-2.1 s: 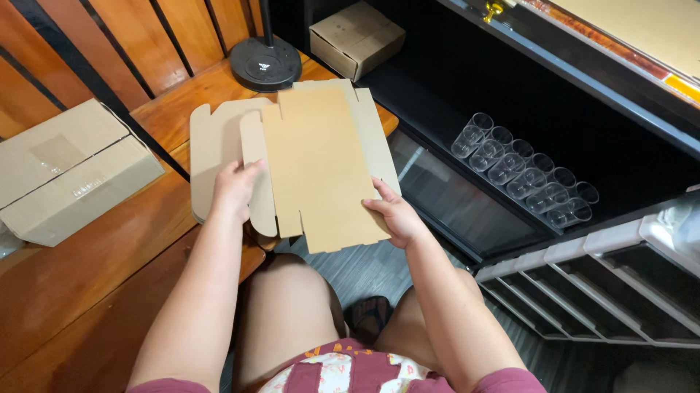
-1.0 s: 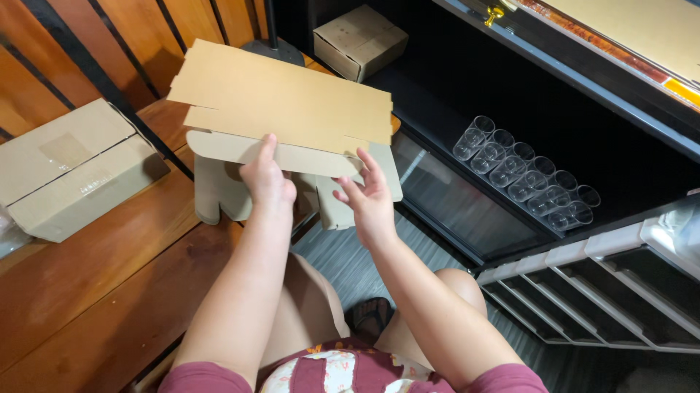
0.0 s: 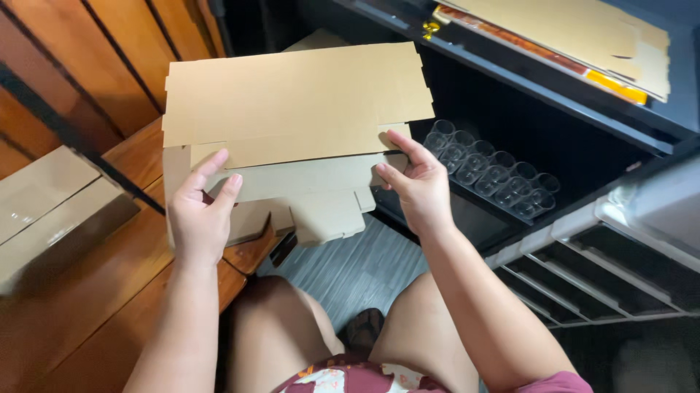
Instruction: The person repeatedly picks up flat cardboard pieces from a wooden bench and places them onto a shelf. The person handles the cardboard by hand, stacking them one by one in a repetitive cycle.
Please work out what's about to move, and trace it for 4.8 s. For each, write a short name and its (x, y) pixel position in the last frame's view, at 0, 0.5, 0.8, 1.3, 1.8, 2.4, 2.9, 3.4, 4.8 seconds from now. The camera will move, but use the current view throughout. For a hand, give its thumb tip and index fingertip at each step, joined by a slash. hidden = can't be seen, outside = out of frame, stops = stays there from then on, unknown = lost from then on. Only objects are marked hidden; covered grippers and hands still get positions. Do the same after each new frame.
flat die-cut cardboard box blank: (297, 118) (428, 35) outside outside outside (554, 12) (555, 13) (554, 13) (562, 10)
left hand: (234, 181)/(220, 157) (337, 93)/(325, 59) (427, 18)/outside outside outside outside outside outside outside
right hand: (373, 167)/(391, 132) (512, 119)/(543, 79) (603, 84)/(626, 52) (634, 48)/(653, 23) (609, 52)/(621, 32) (605, 60)/(626, 38) (613, 62)/(635, 37) (611, 63)/(628, 40) (628, 57)/(643, 39)

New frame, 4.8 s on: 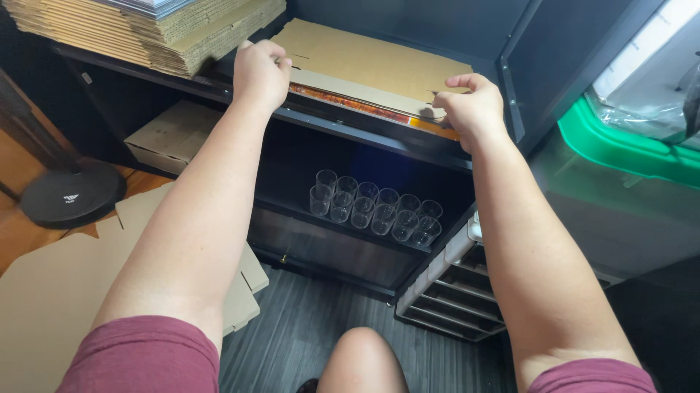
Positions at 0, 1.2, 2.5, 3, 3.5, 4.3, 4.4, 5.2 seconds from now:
flat die-cut cardboard box blank: (374, 68) (375, 83) stops
flat die-cut cardboard box blank: (98, 278) (98, 278) (98, 278) (102, 294) (106, 288) (95, 290) (96, 289) (190, 240)
left hand: (286, 59)/(286, 56) outside outside outside outside outside outside (146, 289)/(145, 287)
right hand: (438, 103)/(447, 85) (198, 324)/(194, 297) (172, 331)/(173, 304) (166, 337)/(170, 305) (158, 356)/(167, 308) (123, 359)/(131, 314) (125, 353)/(134, 313) (159, 325)/(179, 299)

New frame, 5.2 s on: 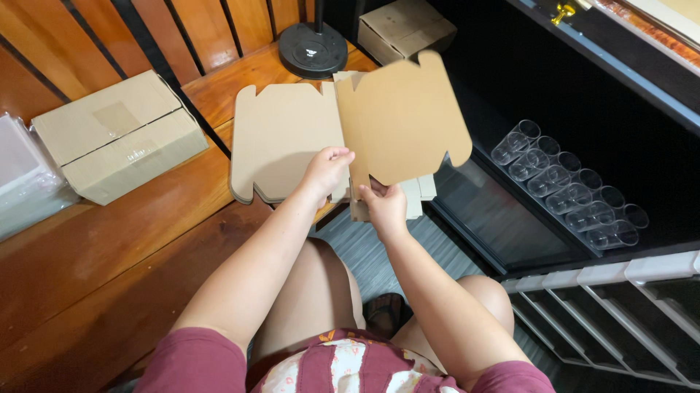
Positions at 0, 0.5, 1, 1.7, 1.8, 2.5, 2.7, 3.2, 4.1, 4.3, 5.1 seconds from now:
flat die-cut cardboard box blank: (396, 129) (394, 135) (389, 133) (346, 104) (345, 105) (349, 115) (353, 118) (434, 100) outside (686, 2) (681, 7)
left hand: (354, 153)/(347, 151) (374, 149)/(353, 147) (375, 139)/(363, 135) (360, 134)/(336, 130) (361, 134)/(337, 129) (302, 134)/(293, 121) (296, 141)/(291, 127) (352, 123)/(350, 113) outside outside outside
right hand: (358, 184)/(373, 173) (372, 186)/(383, 177) (400, 182)/(410, 178) (410, 175)/(420, 170) (405, 177)/(413, 170) (418, 184)/(430, 176) (428, 187)/(441, 177) (563, 201)/(594, 178) outside outside outside

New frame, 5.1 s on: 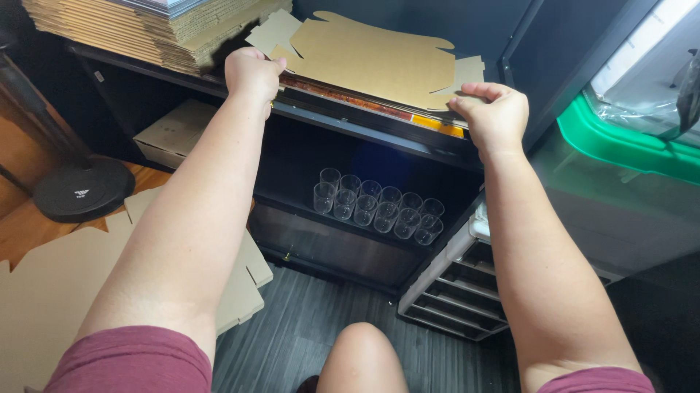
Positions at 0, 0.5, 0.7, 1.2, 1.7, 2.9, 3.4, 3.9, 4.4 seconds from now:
left hand: (279, 63)/(255, 69) (283, 66)/(267, 65) (284, 68)/(272, 76) (265, 54)/(210, 55) (217, 176)/(180, 162) (28, 385)/outside (37, 390)/outside outside outside
right hand: (450, 101)/(461, 89) (450, 103)/(464, 94) (449, 106)/(464, 98) (461, 104)/(477, 94) (376, 167)/(384, 154) (159, 330)/(158, 300) stops

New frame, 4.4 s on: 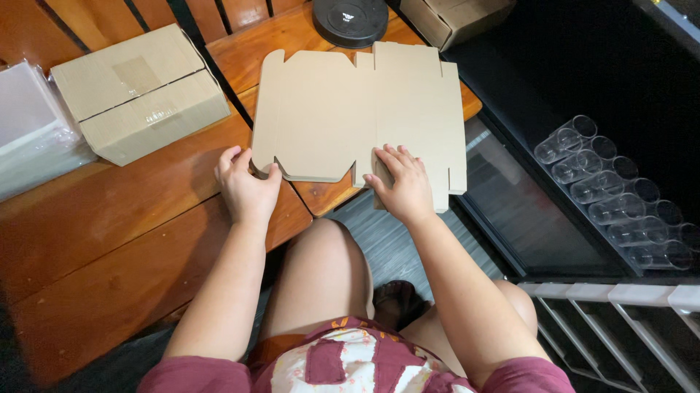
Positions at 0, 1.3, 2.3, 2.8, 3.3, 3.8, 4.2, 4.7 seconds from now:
flat die-cut cardboard box blank: (361, 120) (365, 119) (383, 126) (402, 126) (393, 121) (413, 120) (417, 124) (420, 127)
left hand: (272, 169)/(248, 151) (272, 139)/(249, 124) (283, 138)/(267, 117) (303, 143)/(287, 125) (348, 153)/(340, 139) (386, 165)/(381, 157) (410, 173)/(403, 165) (414, 179)/(407, 171)
right hand: (368, 176)/(376, 150) (409, 156)/(421, 140) (485, 154)/(495, 144) (512, 137)/(523, 121) (436, 131)/(443, 107) (408, 171)/(410, 158) (426, 198)/(441, 178) (437, 195)/(456, 179)

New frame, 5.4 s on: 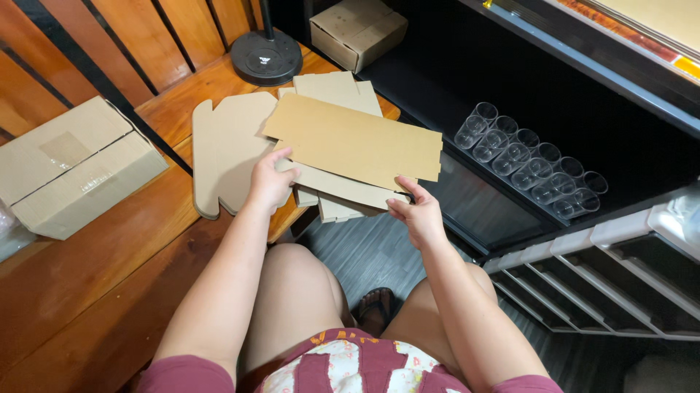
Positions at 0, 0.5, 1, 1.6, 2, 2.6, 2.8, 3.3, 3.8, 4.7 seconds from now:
flat die-cut cardboard box blank: (350, 147) (339, 143) (414, 42) outside outside outside outside outside outside outside
left hand: (297, 170)/(289, 149) (275, 177)/(263, 153) (299, 115)/(281, 72) outside outside outside outside outside outside outside
right hand: (388, 201)/(401, 177) (388, 197)/(403, 164) (493, 155)/(524, 107) outside outside outside outside outside outside outside

